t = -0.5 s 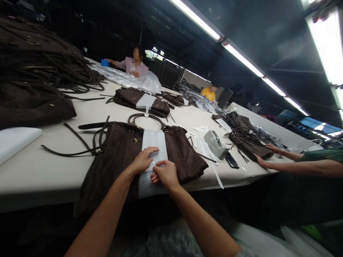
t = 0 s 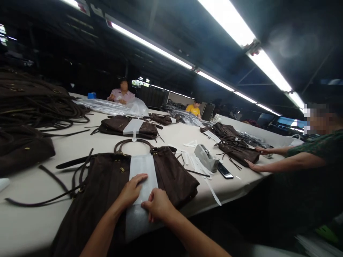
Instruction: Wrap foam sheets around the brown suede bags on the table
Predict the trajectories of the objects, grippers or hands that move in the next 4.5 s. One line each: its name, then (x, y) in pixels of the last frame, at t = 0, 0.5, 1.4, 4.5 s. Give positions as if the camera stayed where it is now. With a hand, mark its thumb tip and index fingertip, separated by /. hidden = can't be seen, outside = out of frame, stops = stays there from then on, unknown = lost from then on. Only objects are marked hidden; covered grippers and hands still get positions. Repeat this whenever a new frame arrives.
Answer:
piece of clear tape: (141, 203) (147, 202) (145, 194) (145, 194)
left hand: (143, 185)/(148, 177) (150, 190)/(151, 177) (150, 208)/(155, 186) unknown
right hand: (143, 206)/(147, 201) (141, 219)/(142, 216) unknown

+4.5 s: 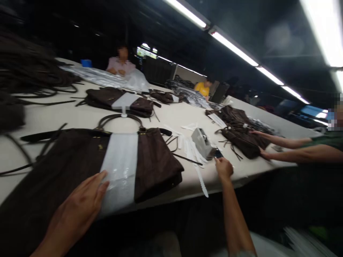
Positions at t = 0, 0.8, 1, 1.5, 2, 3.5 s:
piece of clear tape: (216, 158) (90, 183) (95, 181) (96, 183) (110, 187) hidden
right hand: (215, 159)/(214, 162) (87, 180)/(88, 187) (100, 182)/(98, 180) (101, 184)/(103, 182) outside (162, 166)/(162, 156)

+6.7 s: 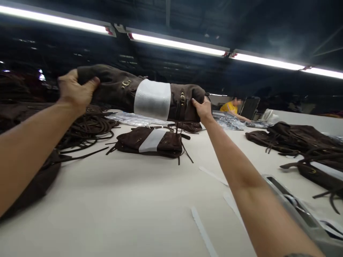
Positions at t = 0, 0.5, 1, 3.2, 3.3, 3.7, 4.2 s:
brown suede bag with white foam wrap: (147, 96) (148, 140) (147, 144) stops
brown suede bag: (29, 182) (29, 182) (29, 182) outside outside outside outside
right hand: (189, 100)/(193, 97) (177, 141)/(180, 142) (179, 180)/(179, 170) unknown

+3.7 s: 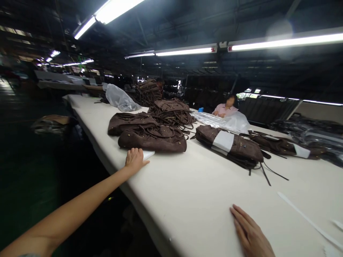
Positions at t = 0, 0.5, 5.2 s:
brown suede bag: (152, 141) (152, 141) (214, 210)
left hand: (148, 161)/(142, 155) (140, 163)/(142, 153) unknown
right hand: (235, 222)/(230, 209) (236, 222)/(231, 210) outside

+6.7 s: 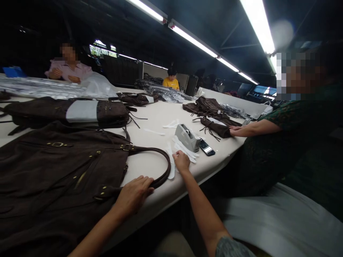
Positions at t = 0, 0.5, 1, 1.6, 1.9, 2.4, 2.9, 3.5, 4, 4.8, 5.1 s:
brown suede bag: (59, 178) (54, 183) (87, 172) (89, 169) (85, 179) (70, 191) (32, 204) (56, 172) (48, 183) (66, 172) (44, 185)
white plastic handle tie: hidden (186, 155) (174, 170) (170, 167) (175, 169) (177, 171) (160, 149) (159, 143) (157, 144) (159, 145) (156, 147)
left hand: (151, 188)/(152, 186) (157, 194)/(155, 183) (160, 162)/(157, 163) (167, 166)/(160, 167) (168, 163)/(164, 164) (168, 166)/(160, 165) (160, 150)/(160, 155) (160, 144)/(159, 145) (158, 143)/(154, 149) (160, 145)/(154, 148) (159, 146)/(154, 145)
right hand: (174, 156)/(175, 155) (184, 139)/(180, 139) (167, 162)/(166, 165) (165, 164)/(163, 169) (168, 161)/(160, 163) (178, 177)/(170, 166) (162, 147)/(160, 153) (155, 143)/(155, 150) (157, 143)/(159, 151) (159, 147)/(155, 148) (158, 148)/(153, 149)

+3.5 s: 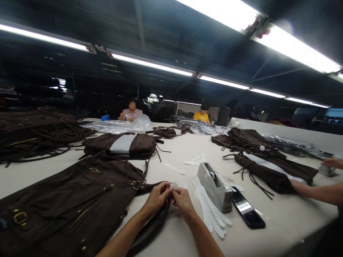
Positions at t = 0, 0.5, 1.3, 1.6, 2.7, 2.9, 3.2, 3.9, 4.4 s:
brown suede bag: (72, 207) (61, 219) (78, 209) (57, 221) (65, 219) (81, 209) (79, 209) (78, 210) (76, 210)
white plastic handle tie: (174, 186) (171, 189) (173, 191) (169, 193) (172, 189) (171, 190) (170, 191) (169, 194) (169, 191)
left hand: (174, 189)/(174, 190) (170, 188)/(167, 194) (173, 192)/(168, 193) (172, 193)/(168, 189) (170, 190)/(167, 191) (172, 191)/(169, 191) (171, 192)/(168, 192) (171, 195)/(167, 195) (169, 193)/(168, 188)
right hand: (169, 187)/(169, 195) (170, 188)/(173, 199) (173, 193)/(169, 194) (171, 194)/(165, 194) (172, 189)/(171, 198) (172, 189)/(168, 196) (171, 190)/(167, 193) (173, 193)/(166, 188) (173, 198)/(164, 193)

